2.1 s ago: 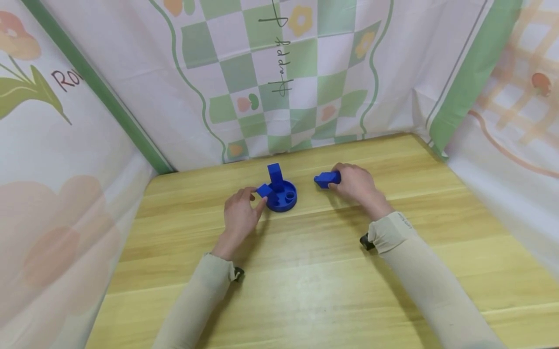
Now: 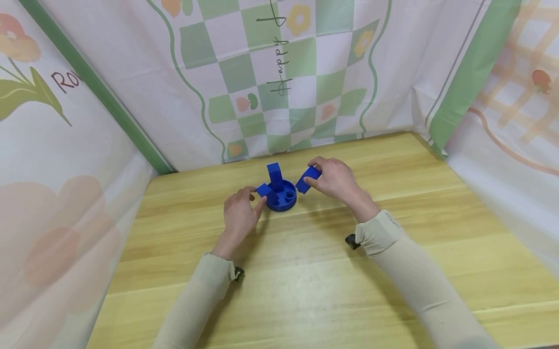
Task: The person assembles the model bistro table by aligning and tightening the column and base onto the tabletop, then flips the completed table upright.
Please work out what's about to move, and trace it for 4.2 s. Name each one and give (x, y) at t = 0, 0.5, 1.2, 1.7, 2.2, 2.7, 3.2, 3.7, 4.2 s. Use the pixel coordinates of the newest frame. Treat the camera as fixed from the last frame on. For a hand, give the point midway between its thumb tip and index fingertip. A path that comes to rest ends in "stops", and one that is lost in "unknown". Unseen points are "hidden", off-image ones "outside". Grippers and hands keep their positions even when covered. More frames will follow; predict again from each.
blue model table leg: (308, 179) (301, 182) (293, 183) (291, 185) (290, 188) (287, 188) (282, 186) (287, 183) (290, 184)
right hand: (318, 172) (311, 175) (302, 176) (304, 181) (303, 186) (295, 187) (295, 182) (298, 180) (300, 180)

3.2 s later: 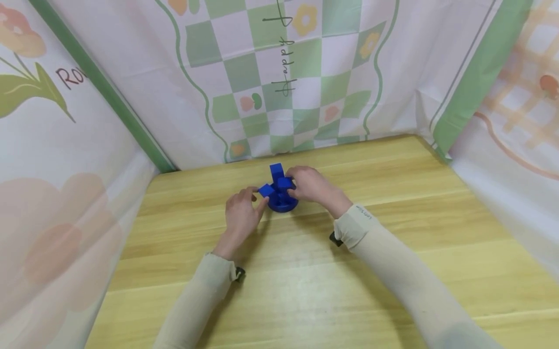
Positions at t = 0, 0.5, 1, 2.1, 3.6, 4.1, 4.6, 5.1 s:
blue model table leg: (285, 187) (289, 184) (293, 185) (295, 189) (294, 191) (295, 191) (296, 188) (295, 178)
right hand: (298, 183) (301, 181) (302, 181) (308, 188) (313, 201) (312, 202) (310, 198) (308, 192)

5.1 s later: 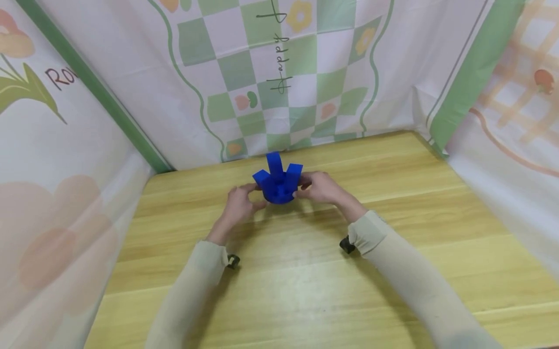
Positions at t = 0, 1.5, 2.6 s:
blue round model tabletop with attached legs: (279, 190) (280, 181) (283, 175)
blue model table leg: (293, 176) (291, 162) hidden
left hand: (277, 195) (276, 185) (278, 182)
right hand: (305, 190) (309, 179) (311, 173)

